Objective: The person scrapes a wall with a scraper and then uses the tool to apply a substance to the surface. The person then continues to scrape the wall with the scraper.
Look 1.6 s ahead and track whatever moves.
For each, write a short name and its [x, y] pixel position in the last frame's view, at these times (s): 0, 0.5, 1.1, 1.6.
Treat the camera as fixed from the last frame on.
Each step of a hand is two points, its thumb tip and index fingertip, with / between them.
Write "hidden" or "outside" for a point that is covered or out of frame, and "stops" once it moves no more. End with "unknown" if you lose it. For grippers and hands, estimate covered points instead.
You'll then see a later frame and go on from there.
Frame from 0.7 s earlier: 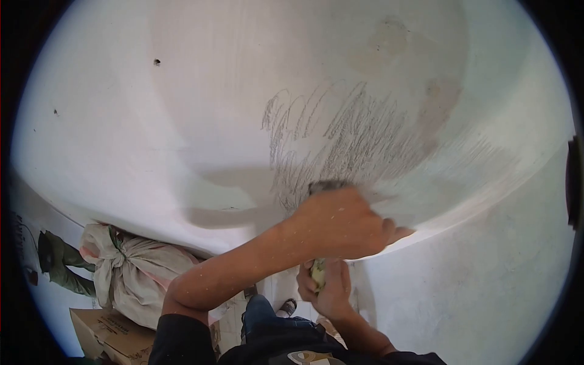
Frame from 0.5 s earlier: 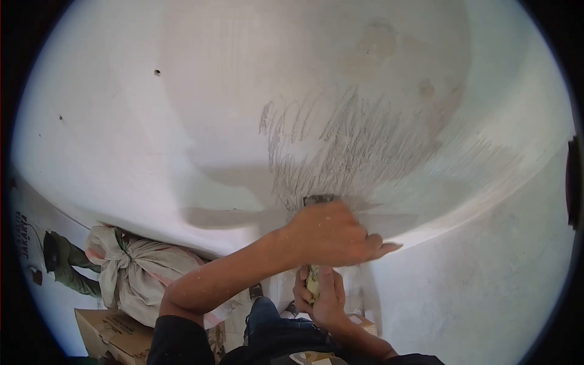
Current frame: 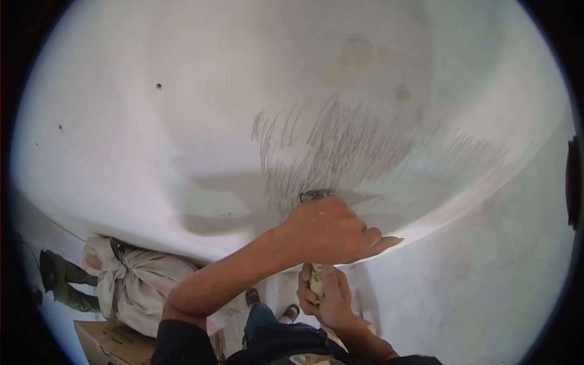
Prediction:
scraper with yellow-green handle: [316, 245] [322, 269] [344, 295] [334, 248]
left hand: [392, 241]/[354, 238] [402, 265]/[361, 269] [444, 286]/[388, 288] [450, 236]/[387, 239]
right hand: [331, 258]/[304, 278] [334, 282]/[304, 300] [362, 299]/[320, 322] [361, 264]/[311, 293]

